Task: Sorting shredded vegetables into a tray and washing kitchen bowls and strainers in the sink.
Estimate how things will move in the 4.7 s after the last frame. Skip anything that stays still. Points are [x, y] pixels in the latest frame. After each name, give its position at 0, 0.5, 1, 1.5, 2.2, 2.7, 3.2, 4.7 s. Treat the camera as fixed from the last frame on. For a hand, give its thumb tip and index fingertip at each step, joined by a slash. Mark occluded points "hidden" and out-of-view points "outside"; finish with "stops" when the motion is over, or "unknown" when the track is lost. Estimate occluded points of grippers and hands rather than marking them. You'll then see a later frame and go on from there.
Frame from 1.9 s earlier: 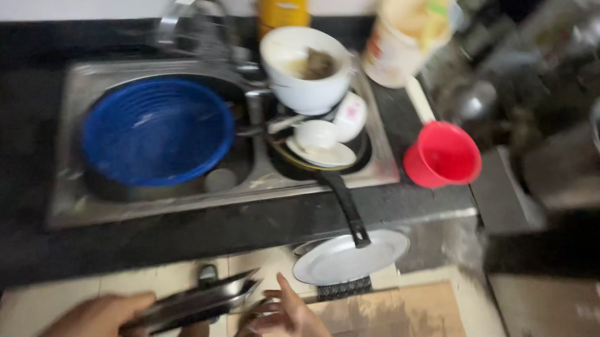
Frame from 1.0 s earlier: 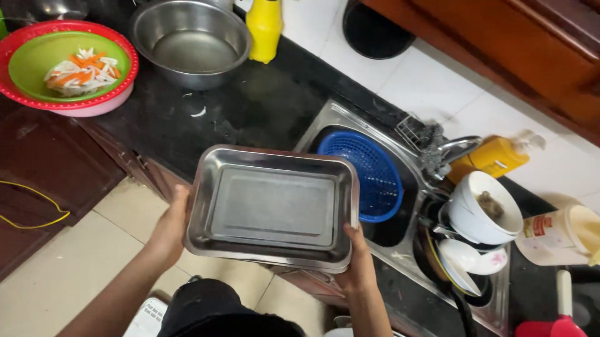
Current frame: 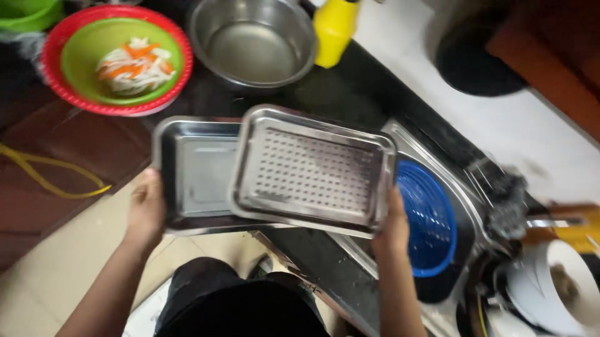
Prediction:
perforated steel tray: [314, 171] [244, 159] [139, 120] outside outside outside outside outside
bunch of shredded carrot and radish: [136, 66] [136, 66] [136, 66] [136, 66] [123, 61] [109, 55] [127, 21] outside
left hand: [154, 166]/[164, 177] [150, 172]/[172, 174] [44, 118]/[73, 125] outside outside outside outside outside
right hand: [396, 191]/[388, 187] [318, 164]/[317, 154] [217, 124]/[225, 105] [112, 66]/[120, 31] [129, 78]/[104, 36] [95, 26]/[106, 36] [106, 19]/[120, 2] outside

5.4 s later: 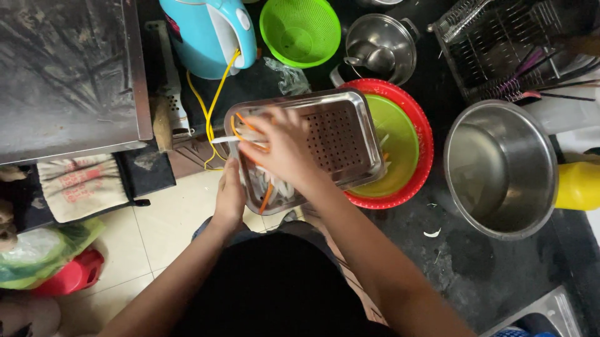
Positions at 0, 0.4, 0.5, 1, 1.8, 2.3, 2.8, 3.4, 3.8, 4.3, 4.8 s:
perforated steel tray: [305, 150] [306, 150] [305, 150] [304, 148] [307, 139] [309, 139] [309, 139] [308, 140] [309, 140] [302, 142] [257, 143]
bunch of shredded carrot and radish: [261, 157] [261, 159] [261, 159] [263, 150] [265, 141] [268, 140] [267, 140] [269, 141] [269, 143] [258, 144] [214, 146]
handful of shredded carrot and radish: hidden hidden hidden hidden hidden hidden hidden hidden hidden [382, 155] [357, 136]
left hand: [234, 160]/[239, 153] [237, 164]/[241, 152] [234, 163]/[239, 152] [234, 153]/[235, 149] [244, 136]/[248, 138] [269, 158]/[255, 147] [264, 167]/[252, 144] [267, 173]/[251, 148] [267, 155]/[252, 146] [241, 121]/[243, 146] [181, 144]/[197, 151]
right hand: [245, 145]/[248, 122] [238, 139]/[236, 129] [240, 131]/[239, 120] [278, 137]/[275, 127] [285, 180]/[280, 174] [274, 185]/[276, 173] [252, 194]/[277, 167] [280, 189]/[290, 150] [298, 161]/[301, 142] [393, 161]/[401, 150] [358, 156]/[366, 141]

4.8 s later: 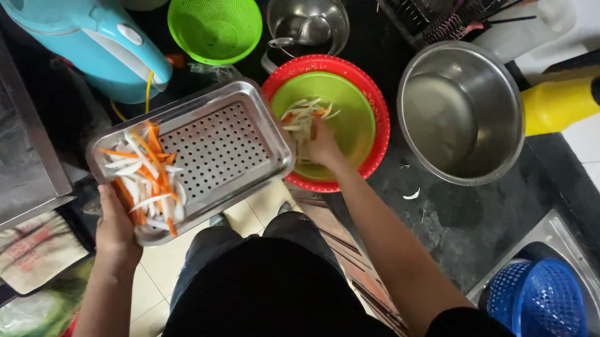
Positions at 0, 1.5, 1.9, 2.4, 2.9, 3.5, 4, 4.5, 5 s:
perforated steel tray: [192, 161] [190, 168] [196, 168] [217, 166] [238, 150] stops
bunch of shredded carrot and radish: [145, 178] [142, 188] [152, 189] [169, 185] [196, 169] [197, 173] [194, 174] stops
handful of shredded carrot and radish: [305, 122] [302, 136] [304, 139] [341, 121] [235, 144] [201, 161] hidden hidden hidden
left hand: [100, 190]/[130, 188] [95, 201]/[127, 202] [106, 201]/[137, 198] [130, 176]/[162, 192] [164, 170]/[189, 182] [172, 169]/[193, 175] [190, 172]/[200, 181] [210, 189]/[203, 179] [199, 180]/[203, 180]
right hand: [311, 141]/[316, 124] [291, 146]/[292, 126] [313, 138]/[311, 123] [335, 117]/[344, 102] [230, 147]/[229, 118] [212, 160]/[223, 131] [202, 162]/[207, 136] [186, 164]/[199, 161] [190, 150]/[197, 146]

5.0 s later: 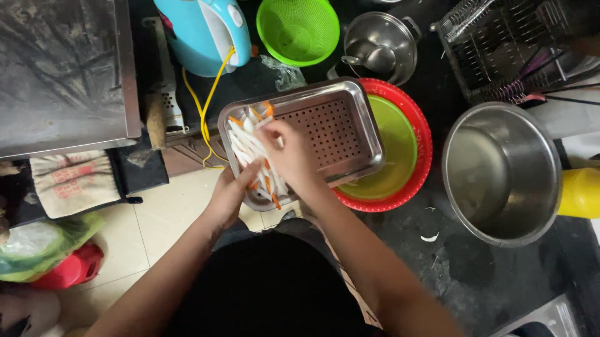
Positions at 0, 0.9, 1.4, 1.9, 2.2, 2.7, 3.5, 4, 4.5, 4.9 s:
perforated steel tray: [301, 142] [302, 141] [302, 140] [297, 141] [271, 131] [252, 134] [255, 133] [257, 136] [260, 137] [266, 137]
bunch of shredded carrot and radish: [253, 153] [260, 149] [260, 148] [256, 145] [227, 141] [208, 144] [212, 142] [213, 145] [216, 146] [223, 148]
handful of shredded carrot and radish: [361, 152] [361, 152] [361, 152] [361, 152] [361, 152] [352, 153] [359, 153] [353, 149] [362, 137] [351, 136]
left hand: [259, 160]/[257, 162] [236, 141]/[252, 149] [233, 141]/[251, 147] [229, 131]/[245, 154] [204, 131]/[214, 157] [170, 150]/[188, 153] [176, 148]/[192, 153] [177, 148]/[194, 153] [179, 149]/[197, 154] [198, 129]/[204, 154]
right hand: [260, 132]/[265, 129] [308, 168]/[306, 158] [290, 158]/[295, 152] [379, 135]/[379, 126] [377, 157]/[383, 151] [364, 174]/[373, 160] [366, 158]/[371, 161] [358, 167]/[357, 154] [363, 148]/[368, 132] [342, 136]/[357, 131]

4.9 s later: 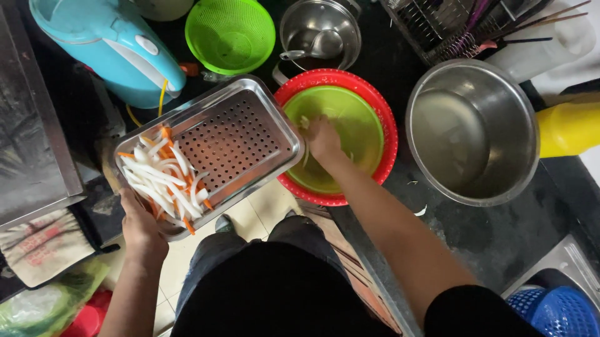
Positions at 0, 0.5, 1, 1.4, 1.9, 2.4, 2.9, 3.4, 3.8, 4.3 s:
bunch of shredded carrot and radish: [165, 179] [163, 179] [164, 176] [165, 174] [165, 175] [171, 175] [174, 174] [174, 176] [176, 176] [181, 172]
handful of shredded carrot and radish: [309, 129] [314, 139] [319, 146] [324, 152] [325, 166] [337, 101] [183, 150] [173, 166] hidden hidden
left hand: [125, 170]/[151, 189] [125, 170]/[151, 189] [125, 190]/[152, 188] [125, 188]/[151, 185] [130, 174]/[158, 184] [124, 169]/[164, 181] [134, 175]/[168, 178] [145, 175]/[174, 177] stops
right hand: [301, 131]/[316, 122] [312, 157]/[314, 144] [289, 149]/[289, 130] [339, 158]/[325, 156] [332, 166]/[329, 166] [329, 127]/[338, 117] [187, 169]/[192, 147] [191, 180]/[190, 160] [204, 168]/[199, 158] [264, 150]/[257, 140]

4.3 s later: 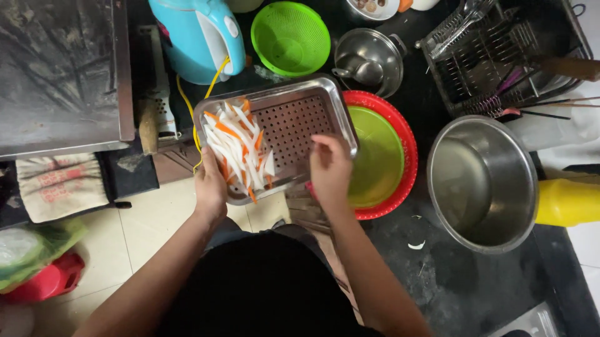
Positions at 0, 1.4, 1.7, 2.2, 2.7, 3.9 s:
perforated steel tray: [276, 139] [228, 130] [231, 129] [189, 105] [157, 145] [149, 63]
bunch of shredded carrot and radish: [238, 148] [186, 152] [192, 152] [142, 121] [104, 165] [113, 43]
left hand: [211, 142]/[227, 156] [143, 164]/[169, 166] [158, 167]/[177, 162] [219, 173]/[203, 158] [177, 189]/[168, 183] [132, 84]/[128, 92]
right hand: [316, 149]/[313, 138] [306, 111]/[290, 113] [299, 107]/[290, 111] [268, 111]/[265, 116] [235, 153]/[224, 136] [368, 170]/[367, 158]

